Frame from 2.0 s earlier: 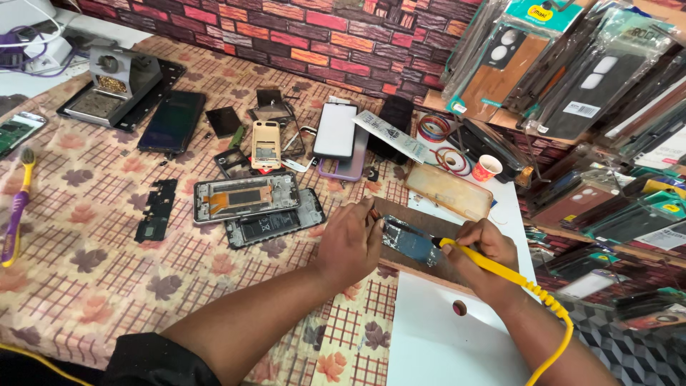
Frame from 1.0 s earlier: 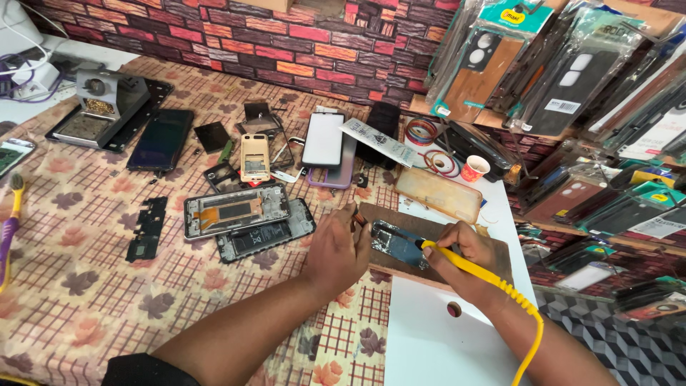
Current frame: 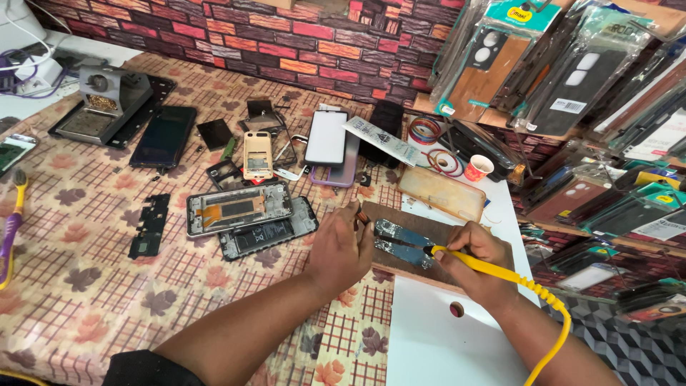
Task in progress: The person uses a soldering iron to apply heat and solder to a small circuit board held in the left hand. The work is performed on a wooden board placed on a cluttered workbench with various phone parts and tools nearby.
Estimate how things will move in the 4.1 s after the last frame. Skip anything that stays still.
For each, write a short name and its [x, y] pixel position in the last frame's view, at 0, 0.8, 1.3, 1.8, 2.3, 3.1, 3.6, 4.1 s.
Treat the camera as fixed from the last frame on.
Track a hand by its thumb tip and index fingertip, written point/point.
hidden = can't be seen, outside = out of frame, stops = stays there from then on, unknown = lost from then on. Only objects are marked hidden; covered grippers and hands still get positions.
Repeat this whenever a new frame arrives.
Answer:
yellow soldering iron: [466, 259] [465, 257] [475, 255] [481, 258] [485, 262] [471, 250] [486, 252] [490, 259]
left hand: [368, 229]/[353, 210] [368, 228]/[354, 207] [367, 228]/[352, 210] [359, 216]/[342, 202] [363, 221]/[348, 199] [366, 227]/[353, 206] [368, 225]/[352, 209] [375, 232]/[362, 215]
right hand: [439, 254]/[456, 253] [438, 252]/[454, 250] [447, 248]/[463, 246] [455, 254]/[473, 252] [458, 257]/[477, 259] [444, 240]/[459, 240] [462, 243]/[478, 245] [464, 247]/[482, 252]

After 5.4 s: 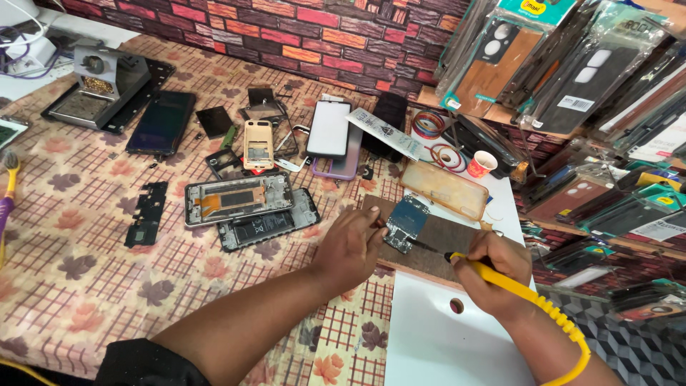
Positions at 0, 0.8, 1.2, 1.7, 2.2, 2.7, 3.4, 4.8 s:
yellow soldering iron: [485, 271] [494, 258] [493, 251] [492, 253] [481, 228] [505, 213] [496, 210] [493, 226]
right hand: [459, 256]/[478, 262] [465, 247]/[484, 252] [463, 247]/[476, 244] [461, 245]/[479, 249] [455, 233]/[461, 218] [495, 209]/[491, 205] [487, 207]/[490, 204] [477, 224]/[486, 222]

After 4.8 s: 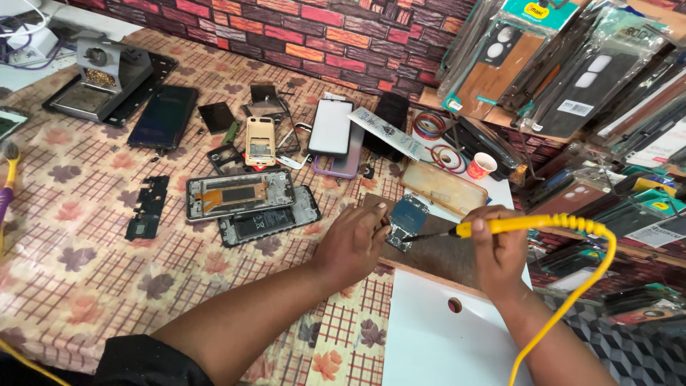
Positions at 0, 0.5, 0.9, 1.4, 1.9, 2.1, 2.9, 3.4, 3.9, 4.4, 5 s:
yellow soldering iron: [493, 226] [501, 214] [492, 227] [489, 234] [490, 236] [488, 236] [488, 238] [491, 234] [491, 233] [490, 235] [487, 244]
right hand: [477, 224]/[486, 222] [495, 208]/[498, 207] [481, 224]/[484, 221] [476, 229]/[480, 226] [477, 232]/[484, 227] [473, 233]/[478, 227] [473, 235]/[479, 227] [477, 228]/[480, 226] [478, 229]/[481, 225] [475, 230]/[479, 227] [469, 238]/[477, 232]

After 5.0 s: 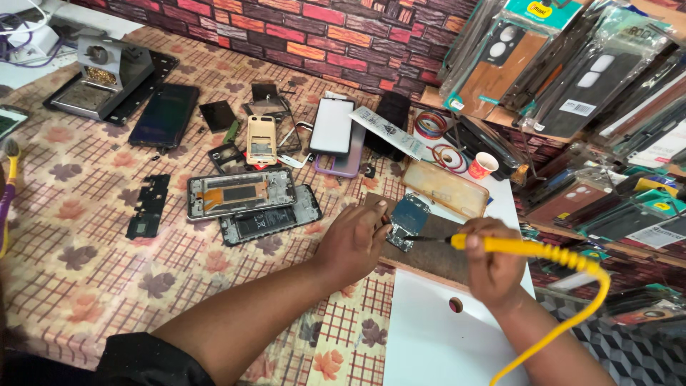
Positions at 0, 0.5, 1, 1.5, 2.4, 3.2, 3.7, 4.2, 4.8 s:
yellow soldering iron: [490, 244] [506, 215] [500, 222] [500, 219] [494, 230] [502, 213] stops
right hand: [472, 238]/[480, 233] [501, 207]/[504, 208] [492, 217]/[496, 215] [494, 213]/[498, 213] [478, 225]/[487, 225] [493, 206]/[498, 207] [493, 207]/[498, 207] [494, 208]/[498, 209] [496, 210]/[502, 212]

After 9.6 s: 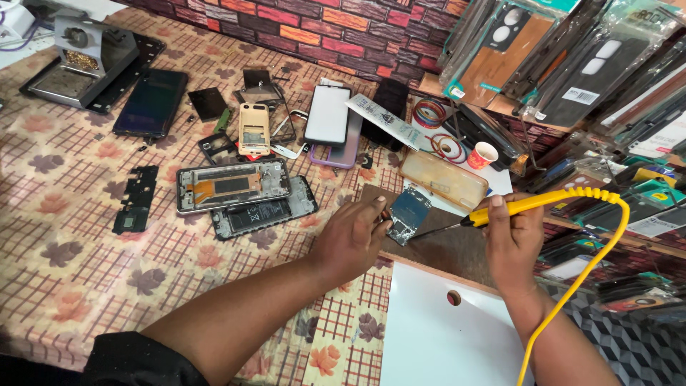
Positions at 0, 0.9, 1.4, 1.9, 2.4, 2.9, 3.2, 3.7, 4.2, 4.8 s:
yellow soldering iron: [506, 209] [504, 211] [503, 212] [501, 213] [501, 215] [500, 215] [499, 216] [496, 221] [491, 223] [492, 225]
right hand: [497, 201]/[502, 203] [494, 203]/[501, 204] [494, 204]/[498, 206] [492, 205]/[498, 207] [491, 207]/[497, 209] [490, 206]/[491, 210] [489, 209]/[494, 210] [484, 215]/[488, 215] [480, 219]/[485, 218] [481, 220]/[478, 222]

